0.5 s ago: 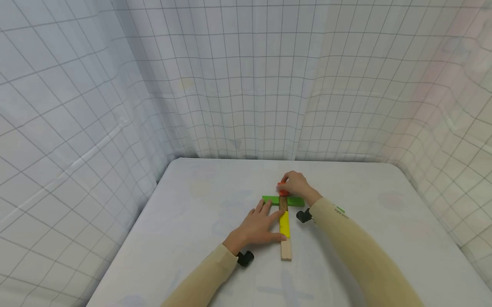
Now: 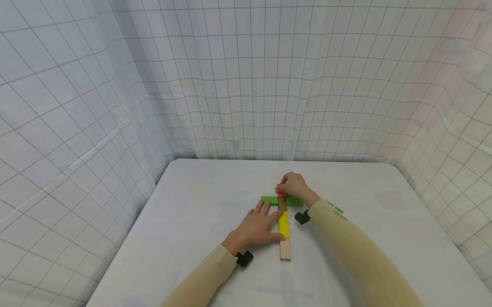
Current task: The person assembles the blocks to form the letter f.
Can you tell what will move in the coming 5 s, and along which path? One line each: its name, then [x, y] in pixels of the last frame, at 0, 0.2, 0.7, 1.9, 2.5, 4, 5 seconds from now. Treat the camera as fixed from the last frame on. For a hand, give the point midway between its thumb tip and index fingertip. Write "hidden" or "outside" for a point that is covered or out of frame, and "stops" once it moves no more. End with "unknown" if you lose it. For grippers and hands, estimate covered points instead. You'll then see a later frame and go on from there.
right hand: [271, 187] [271, 187] [272, 185] [309, 184] [330, 200] [328, 222] [327, 216]

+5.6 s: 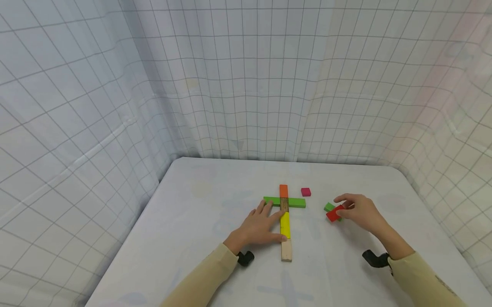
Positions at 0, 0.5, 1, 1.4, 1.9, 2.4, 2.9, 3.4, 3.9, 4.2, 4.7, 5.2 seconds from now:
red rectangular block: [335, 213] [330, 202] [322, 190] [313, 182] [301, 176] [295, 172] [292, 176] [290, 177] stops
right hand: [327, 207] [323, 198] [316, 186] [308, 177] [296, 170] [290, 167] [287, 170] [284, 174] [282, 174] [281, 175] [281, 175] [285, 172]

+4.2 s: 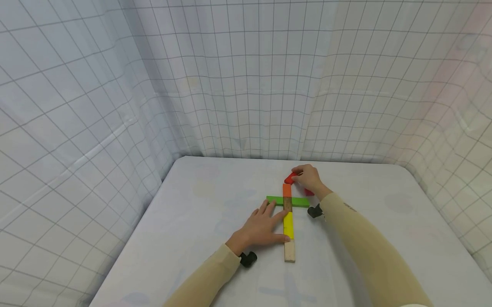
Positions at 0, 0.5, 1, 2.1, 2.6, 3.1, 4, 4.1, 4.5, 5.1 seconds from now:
small magenta square block: [309, 193] [309, 193] [309, 193] [309, 193] [309, 191] [309, 190] [309, 186] [308, 185] [307, 180] [304, 175]
right hand: [284, 174] [284, 174] [288, 171] [299, 184] [299, 191] [299, 191] [299, 188] [298, 186] [297, 181] [294, 177]

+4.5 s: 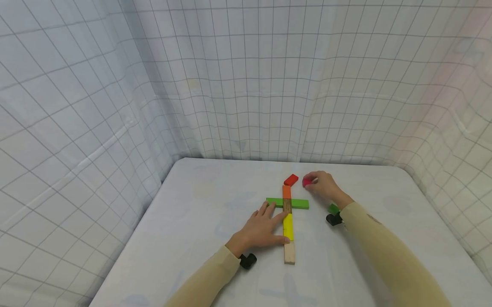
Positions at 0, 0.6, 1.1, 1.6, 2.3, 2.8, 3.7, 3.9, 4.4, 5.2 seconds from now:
right hand: [297, 183] [294, 178] [294, 177] [293, 176] [293, 176] [297, 174] [310, 180] [313, 183] [319, 196] [322, 210]

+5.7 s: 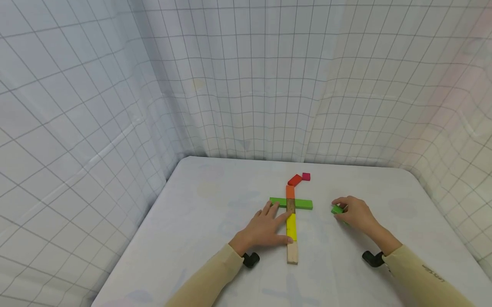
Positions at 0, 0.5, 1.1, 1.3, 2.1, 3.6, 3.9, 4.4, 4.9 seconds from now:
small green square block: [337, 209] [337, 209] [334, 203] [333, 201] [330, 190] [318, 180] stops
right hand: [325, 211] [325, 210] [322, 204] [322, 201] [319, 189] [308, 180] stops

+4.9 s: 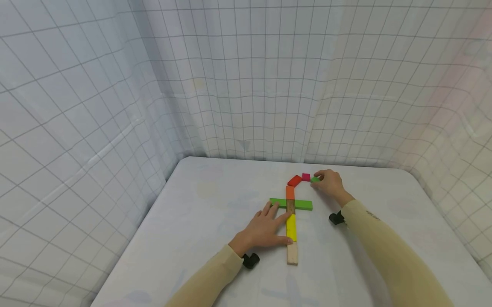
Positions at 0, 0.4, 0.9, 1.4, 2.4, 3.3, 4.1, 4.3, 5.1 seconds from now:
small green square block: [347, 219] [347, 219] [347, 219] [347, 219] [347, 219] [347, 219] [347, 219] [347, 219] [341, 209]
right hand: [305, 180] [305, 180] [308, 180] [313, 181] [329, 204] [333, 219] [333, 219] [333, 219] [327, 208]

